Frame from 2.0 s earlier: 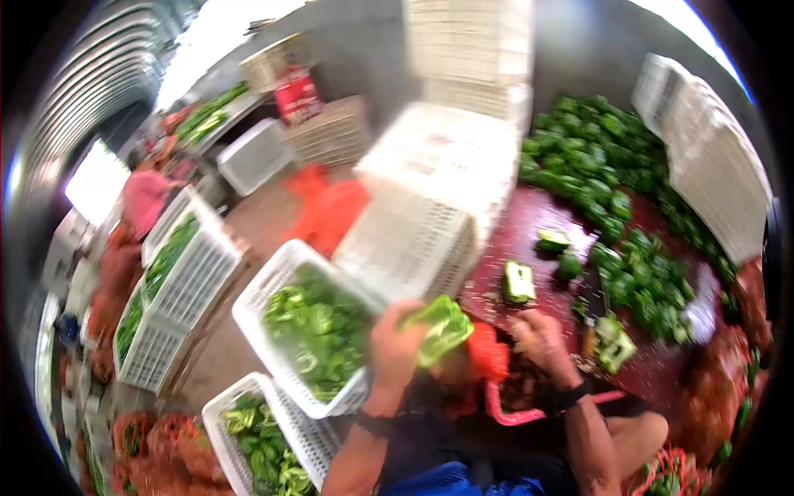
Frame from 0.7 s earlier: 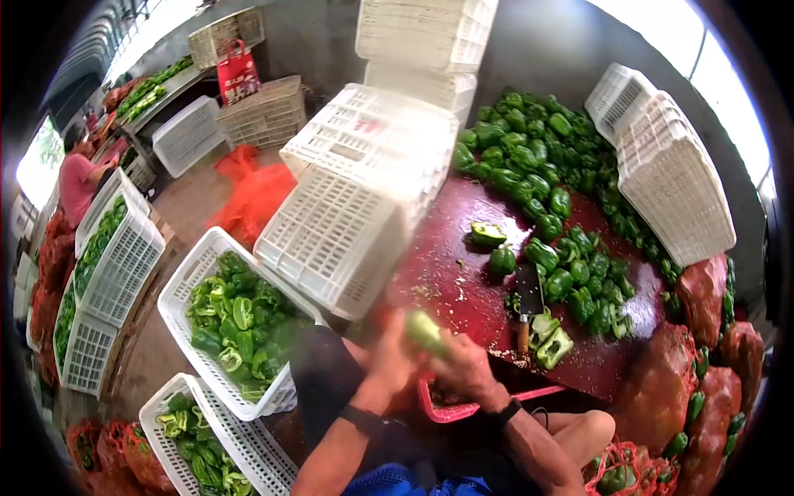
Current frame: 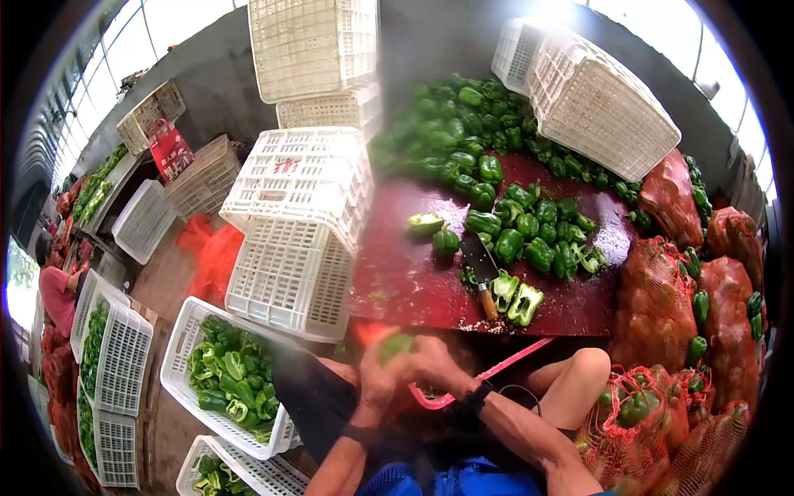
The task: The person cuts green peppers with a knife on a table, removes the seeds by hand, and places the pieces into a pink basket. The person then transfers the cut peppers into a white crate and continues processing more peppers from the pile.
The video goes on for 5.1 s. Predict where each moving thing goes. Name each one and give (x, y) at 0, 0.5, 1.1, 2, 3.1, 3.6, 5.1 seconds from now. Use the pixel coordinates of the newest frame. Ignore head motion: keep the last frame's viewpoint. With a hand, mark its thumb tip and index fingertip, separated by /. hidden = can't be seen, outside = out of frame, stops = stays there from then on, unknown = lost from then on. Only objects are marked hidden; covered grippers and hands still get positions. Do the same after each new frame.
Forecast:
green pepper half: (395, 348) (394, 367) (360, 363) (250, 361) hidden hidden hidden
green pepper half: (504, 290) (504, 290) (504, 290) (504, 290) (533, 276) (410, 360) (412, 355)
left hand: (406, 357)/(399, 332) (394, 361)/(396, 342) (326, 356)/(350, 335) (235, 362)/(237, 337) (333, 369)/(333, 358) (392, 340)/(407, 329) (391, 342)/(407, 341)
right hand: (399, 357)/(400, 354) (398, 362)/(392, 354) (427, 356)/(436, 352) (387, 361)/(388, 366) (529, 275)/(543, 272) (411, 367)/(416, 344) (429, 347)/(421, 331)

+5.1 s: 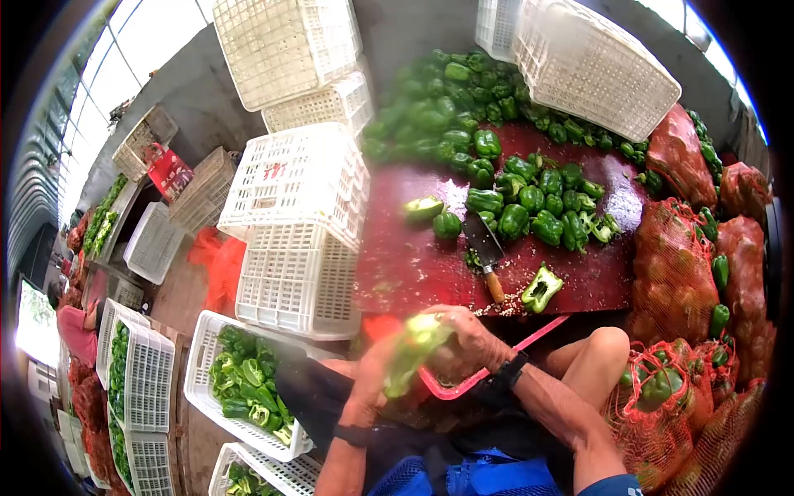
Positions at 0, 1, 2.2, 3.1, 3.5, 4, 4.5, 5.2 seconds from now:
cleaver with wooden handle: (485, 252) (485, 252) (485, 252) (485, 252) (481, 247) (487, 240) (579, 255) (582, 263)
green pepper half: (414, 350) (263, 415) hidden hidden hidden hidden hidden hidden
green pepper half: (541, 289) (540, 297) (403, 360) (400, 371) (268, 366) (275, 402) hidden hidden
left hand: (391, 338)/(409, 336) (282, 428)/(275, 424) (383, 342)/(399, 328) (393, 372)/(399, 339) (252, 374)/(242, 341) (261, 397)/(249, 393) (282, 343)/(275, 322) (363, 321)/(364, 312)
right hand: (428, 341)/(419, 325) (535, 283)/(552, 277) (417, 356)/(416, 340) (423, 343)/(418, 337) (484, 294)/(493, 291) (487, 273)/(496, 269) (566, 261)/(571, 266) (476, 271)/(486, 259)

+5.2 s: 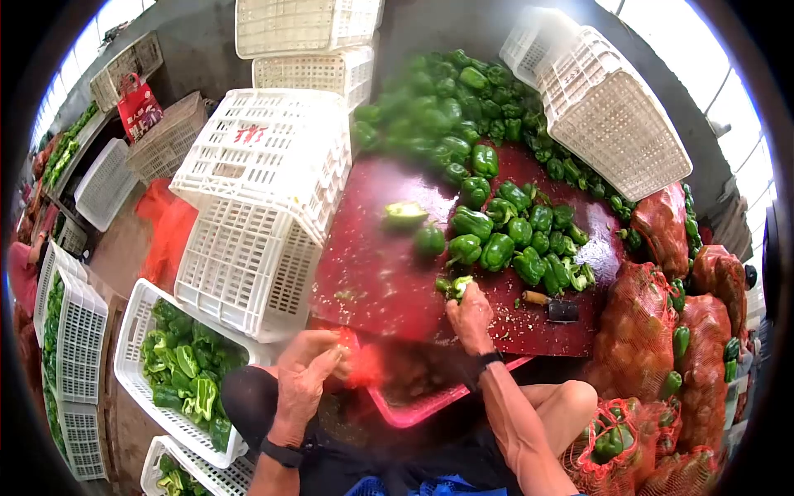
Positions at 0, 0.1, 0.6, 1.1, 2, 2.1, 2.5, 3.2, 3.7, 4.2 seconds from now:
cut green pepper piece: (460, 289) (463, 295) (356, 361) (362, 341) (359, 352) (359, 352) (349, 353) (360, 344) (413, 315) (321, 331)
left hand: (332, 350)/(334, 337) (341, 354)/(344, 341) (332, 332)/(367, 343) (353, 351)/(359, 327) (354, 349)/(357, 335) (354, 349)/(355, 335) (343, 344)/(348, 339) (363, 349)/(375, 335) (367, 336)/(371, 328) (320, 329)/(327, 316)
right hand: (452, 298)/(466, 288) (458, 306)/(470, 296) (374, 389)/(368, 375) (366, 366)/(371, 357) (356, 365)/(364, 362) (355, 361)/(366, 359) (360, 367)/(364, 362) (367, 378)/(372, 332) (417, 322)/(420, 298) (382, 306)/(380, 290)

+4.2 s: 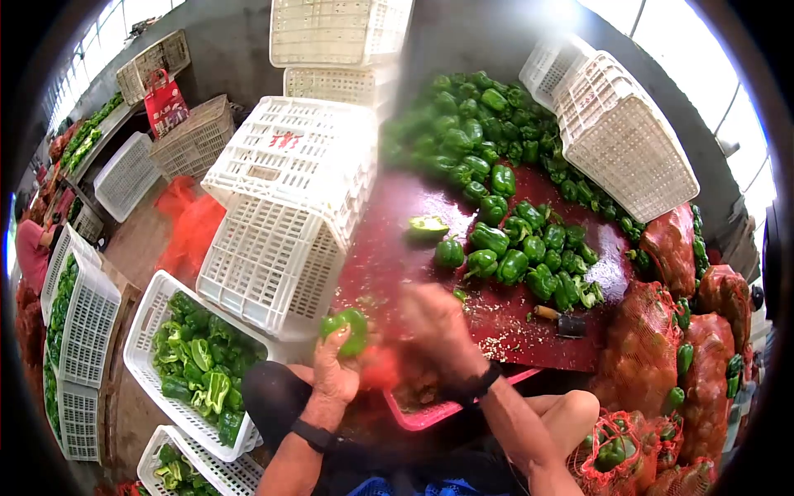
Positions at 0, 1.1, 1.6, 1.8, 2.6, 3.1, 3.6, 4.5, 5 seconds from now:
cleaver with wooden handle: (563, 322) (563, 322) (563, 322) (561, 317) (524, 332) (447, 321) (432, 331) (400, 324) (449, 341)
cut green pepper piece: (345, 331) (275, 326) (182, 373) hidden hidden hidden hidden hidden hidden
left hand: (348, 327)/(354, 315) (267, 333)/(276, 305) (188, 366)/(171, 363) (213, 392)/(201, 388) (202, 325)/(200, 310) (260, 281)/(262, 255) (273, 248)/(278, 243) (293, 248)/(296, 245) (319, 249)/(322, 248)
right hand: (406, 309)/(405, 295) (393, 339)/(393, 330) (549, 290)/(551, 292) (560, 303)/(562, 317) (502, 354)/(514, 352) (453, 340)/(457, 326) (463, 343)/(465, 339) (434, 320)/(425, 311) (480, 342)/(474, 336)

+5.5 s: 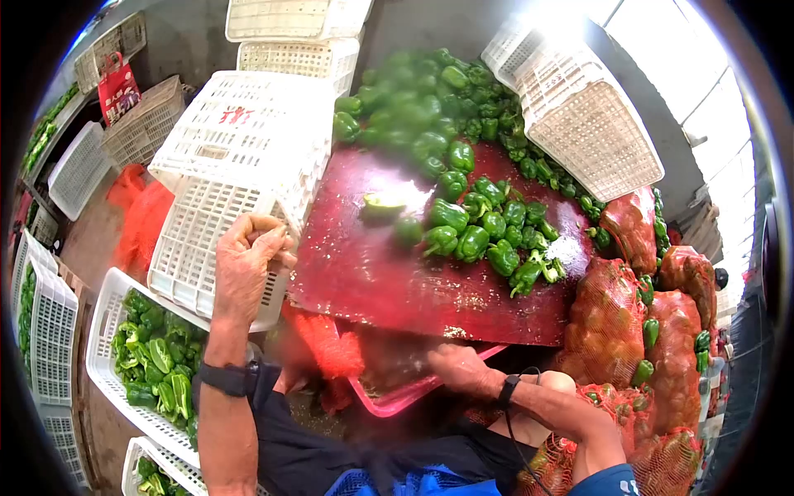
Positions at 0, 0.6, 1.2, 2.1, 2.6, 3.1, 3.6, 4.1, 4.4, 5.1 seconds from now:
cleaver with wooden handle: (403, 365) (401, 388) (475, 250) (446, 234) (433, 227) (419, 239) (481, 210) (526, 211) (492, 239) (477, 247)
round green pepper: (408, 232) (408, 232) (408, 232) (415, 234) (415, 226) (426, 222) (443, 212) (489, 197) stops
green pepper with stem: (442, 241) (442, 241) (442, 241) (442, 241) (442, 241) (442, 241) (442, 241) (446, 246) (427, 259) (436, 257)
left hand: (278, 231)/(282, 228) (282, 230)/(285, 230) (327, 237)/(327, 239) (413, 245)/(406, 227) (405, 245)/(400, 234) (403, 246)/(394, 235) (388, 243)/(386, 218) (459, 243)/(457, 229) (429, 260)/(421, 249) (435, 261)/(424, 251)
right hand: (442, 367)/(437, 361) (441, 393)/(443, 391) (484, 280)/(482, 283) (447, 266)/(444, 261) (440, 259)/(441, 263) (418, 256)/(418, 260) (475, 233)/(478, 236) (514, 238)/(516, 246) (485, 269)/(487, 277) (474, 278)/(478, 284)

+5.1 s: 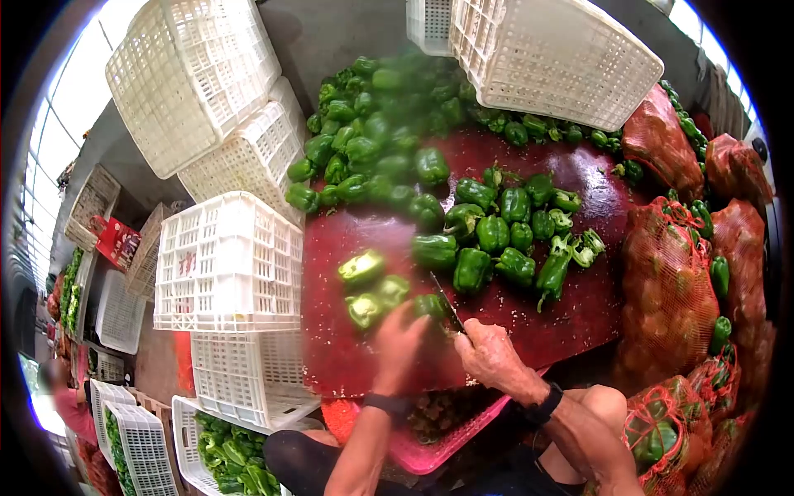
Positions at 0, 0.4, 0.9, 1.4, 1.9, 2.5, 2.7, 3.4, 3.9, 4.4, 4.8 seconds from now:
cleaver with wooden handle: (447, 304) (442, 306) (431, 324) (456, 256) (512, 228) (505, 234) (504, 241) (483, 273) (464, 294) (454, 294) (451, 305)
green pepper with stem: (428, 309) (424, 307) (429, 310) (440, 300) (385, 298) stops
long green bell pepper: (434, 250) (434, 250) (434, 250) (434, 250) (435, 248) (443, 280) (454, 295) (451, 299) (447, 299) (450, 292) (451, 293)
left hand: (425, 318)/(414, 306) (426, 313)/(414, 305) (421, 317)/(411, 311) (450, 315)/(441, 292) (431, 271)/(423, 245) (448, 274)/(435, 261) (454, 285)/(441, 273) (434, 296)/(428, 276) (443, 292)/(442, 284) (442, 290)/(435, 283) (445, 293)/(435, 287)
right hand: (460, 336)/(468, 340) (457, 341)/(464, 342) (439, 342)/(446, 343) (469, 298)/(471, 304) (518, 270)/(518, 285) (509, 273)/(511, 288) (509, 276)/(512, 290) (493, 304)/(493, 311) (470, 319)/(480, 325) (459, 316)/(466, 318) (454, 322)/(458, 322)

